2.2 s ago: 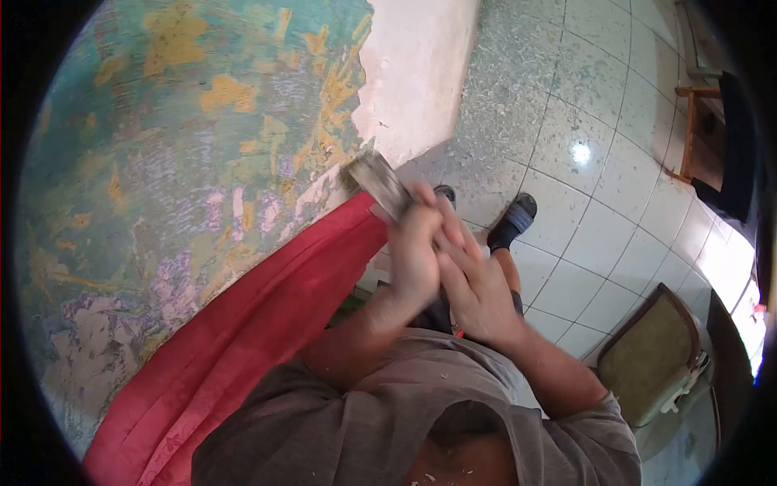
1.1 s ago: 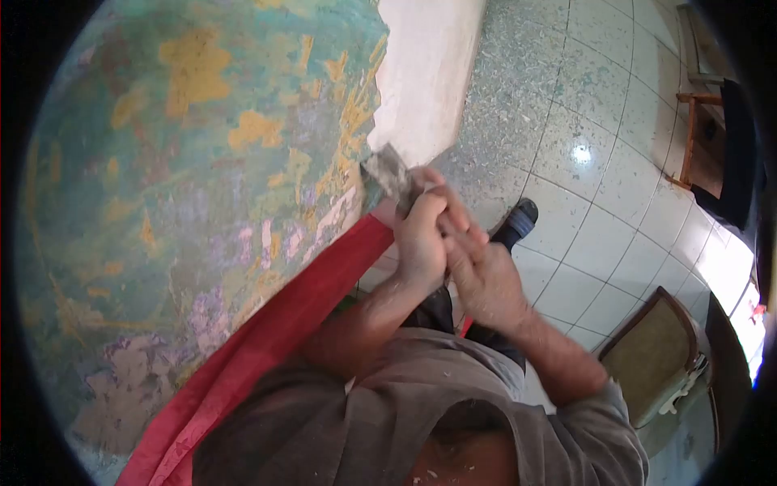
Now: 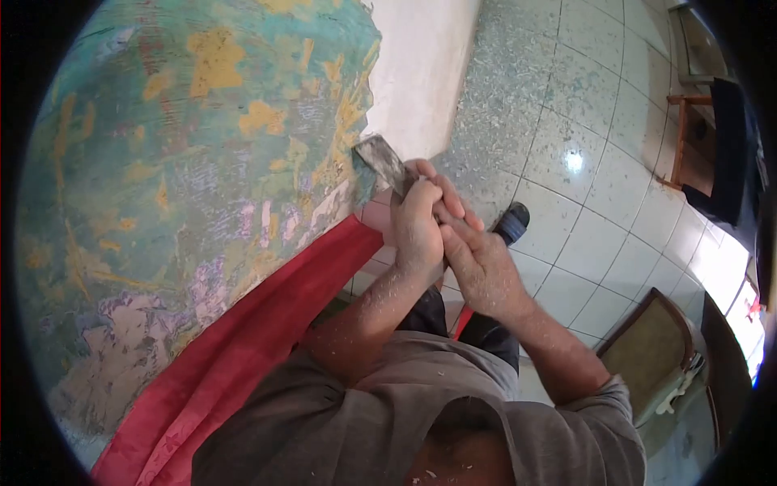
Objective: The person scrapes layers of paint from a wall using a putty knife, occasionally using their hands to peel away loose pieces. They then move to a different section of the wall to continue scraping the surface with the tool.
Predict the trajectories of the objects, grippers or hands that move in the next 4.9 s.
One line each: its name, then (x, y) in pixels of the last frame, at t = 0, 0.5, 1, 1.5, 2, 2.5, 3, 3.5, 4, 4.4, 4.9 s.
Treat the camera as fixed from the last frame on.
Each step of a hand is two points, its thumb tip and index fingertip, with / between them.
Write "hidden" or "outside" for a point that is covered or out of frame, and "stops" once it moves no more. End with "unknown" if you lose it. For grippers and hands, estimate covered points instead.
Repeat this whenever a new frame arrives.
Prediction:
metal putty knife: (403, 182) (407, 202) (408, 131) (427, 74) (399, 185) (403, 110) (419, 162) (430, 144) (446, 99) (424, 257) (408, 223)
left hand: (436, 192)/(434, 176) (443, 204)/(443, 185) (438, 146)/(439, 135) (454, 68)/(480, 93) (425, 176)/(447, 193) (381, 132)/(433, 150) (383, 169)/(445, 169) (403, 146)/(456, 154) (447, 96)/(489, 125) (450, 261)/(471, 283) (443, 232)/(448, 256)
right hand: (445, 237)/(433, 229) (451, 247)/(437, 217) (445, 213)/(435, 191) (471, 146)/(456, 118) (440, 246)/(428, 215) (442, 178)/(424, 156) (458, 211)/(441, 187) (471, 197)/(454, 158) (493, 167)/(475, 140) (449, 305)/(445, 276) (433, 268)/(425, 267)

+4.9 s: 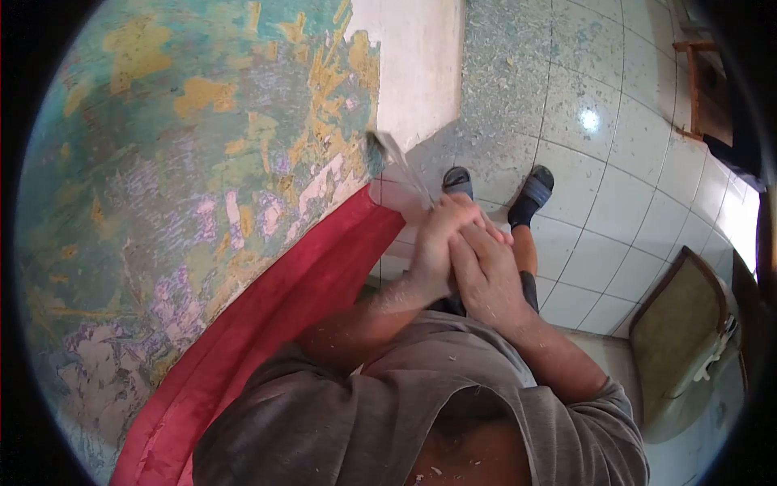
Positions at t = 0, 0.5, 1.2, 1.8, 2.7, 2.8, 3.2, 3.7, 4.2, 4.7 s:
metal putty knife: (422, 197) (436, 246) (430, 202) (420, 197) (444, 175) (453, 211) (454, 209) (430, 143) (439, 96) (458, 150)
left hand: (464, 202)/(472, 230) (478, 245)/(485, 260) (472, 211)/(481, 226) (479, 213)/(487, 232) (487, 186)/(500, 212) (485, 200)/(499, 229) (495, 202)/(504, 218) (480, 156)/(494, 177) (481, 108)/(492, 135) (493, 141)/(510, 167)
right hand: (457, 246)/(449, 245) (468, 281)/(463, 272) (460, 250)/(457, 252) (471, 239)/(465, 235) (481, 227)/(477, 230) (482, 236)/(476, 231) (487, 239)/(480, 229) (478, 185)/(477, 193) (475, 147)/(469, 151) (493, 174)/(487, 172)

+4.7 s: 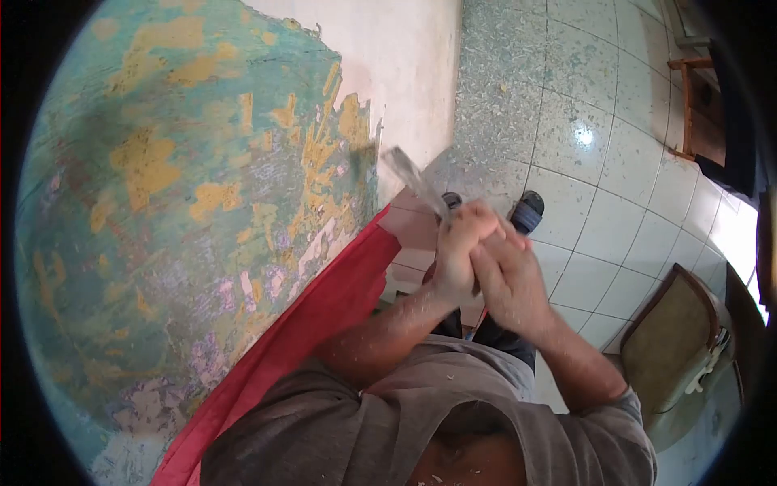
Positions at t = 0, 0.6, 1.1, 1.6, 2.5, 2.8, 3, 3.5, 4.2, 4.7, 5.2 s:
metal putty knife: (439, 209) (429, 136) (431, 187) (426, 247) (421, 271) (432, 249) (423, 240) (433, 236) (429, 242) (433, 262) (418, 207)
left hand: (473, 201)/(488, 223) (466, 145)/(479, 170) (467, 192)/(478, 216) (464, 254)/(471, 273) (446, 260)/(458, 280) (463, 250)/(473, 270) (456, 245)/(465, 261) (460, 236)/(472, 253) (457, 247)/(468, 256) (455, 247)/(467, 262) (454, 218)/(465, 235)
right hand: (470, 234)/(466, 228) (454, 198)/(444, 180) (461, 241)/(460, 236) (455, 287)/(452, 281) (446, 286)/(443, 285) (457, 282)/(459, 280) (451, 277)/(448, 275) (456, 267)/(454, 269) (453, 276)/(448, 270) (452, 274)/(450, 269) (451, 243)/(448, 242)

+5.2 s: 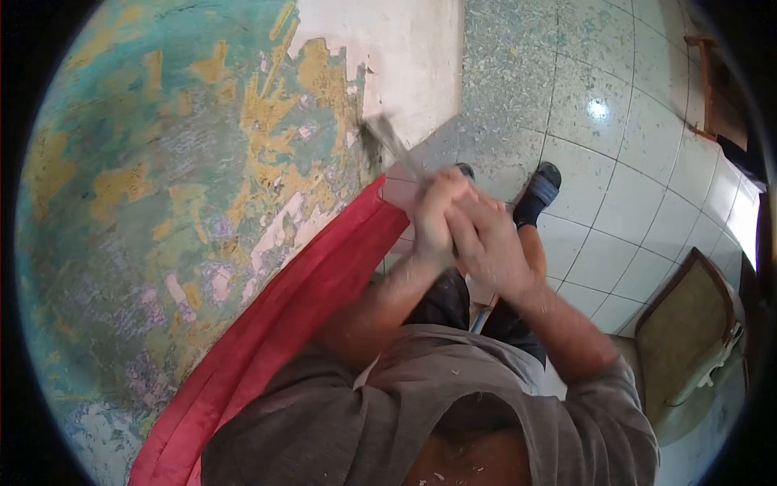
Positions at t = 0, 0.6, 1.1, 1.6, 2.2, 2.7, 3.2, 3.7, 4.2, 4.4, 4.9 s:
metal putty knife: (416, 174) (441, 176) (432, 120) (427, 172) (440, 216) (410, 137) (435, 174) (422, 146) (436, 122) (424, 146) (422, 249)
left hand: (460, 187)/(475, 207) (470, 171)/(482, 192) (464, 120)/(479, 152) (458, 178)/(469, 196) (472, 210)/(479, 231) (447, 153)/(457, 174) (468, 173)/(478, 195) (460, 159)/(468, 180) (469, 133)/(480, 157) (465, 154)/(475, 176) (455, 242)/(464, 261)
right hand: (458, 218)/(455, 216) (475, 206)/(469, 201) (466, 159)/(458, 160) (452, 211)/(451, 212) (463, 235)/(462, 230) (440, 190)/(438, 191) (463, 205)/(459, 211) (457, 183)/(455, 185) (463, 171)/(463, 178) (459, 179)/(460, 180) (448, 278)/(444, 272)

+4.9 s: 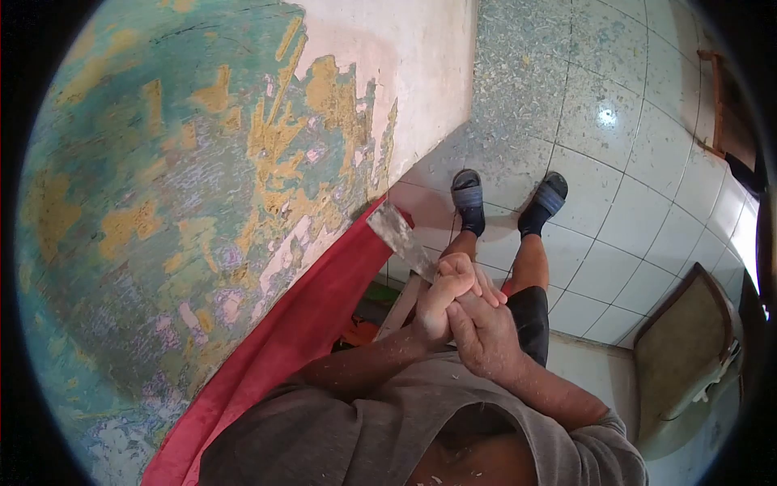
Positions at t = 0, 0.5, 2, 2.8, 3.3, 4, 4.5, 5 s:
metal putty knife: (426, 267) (431, 234) (440, 174) (444, 189) (444, 122) (445, 162) (445, 222) (419, 85)
left hand: (459, 262)/(466, 280) (470, 238)/(482, 254) (475, 187)/(489, 214) (485, 186)/(492, 207) (479, 135)/(490, 163) (479, 168)/(491, 195) (477, 208)/(491, 235) (463, 106)/(480, 146)
right hand: (450, 296)/(447, 289) (465, 279)/(461, 279) (471, 223)/(466, 228) (475, 218)/(468, 213) (469, 178)/(469, 172) (478, 206)/(468, 213) (476, 250)/(469, 243) (451, 147)/(453, 156)

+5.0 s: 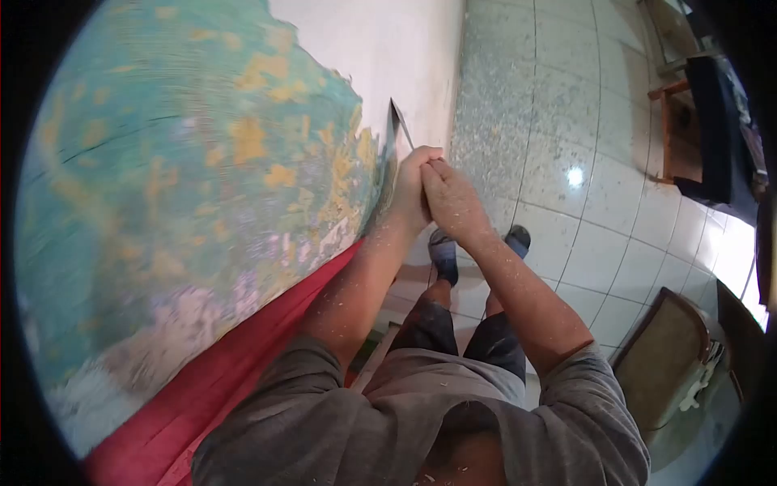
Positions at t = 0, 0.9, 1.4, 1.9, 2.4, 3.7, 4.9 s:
metal putty knife: (412, 146) (330, 400) (318, 169) (192, 13) outside hidden hidden
left hand: (434, 157)/(443, 179) (308, 401)/(405, 399) (292, 146)/(404, 151) (180, 26)/outside outside unknown
right hand: (428, 181)/(429, 189) (392, 482)/(346, 401) (361, 279)/(337, 175) (130, 49)/(222, 41) unknown

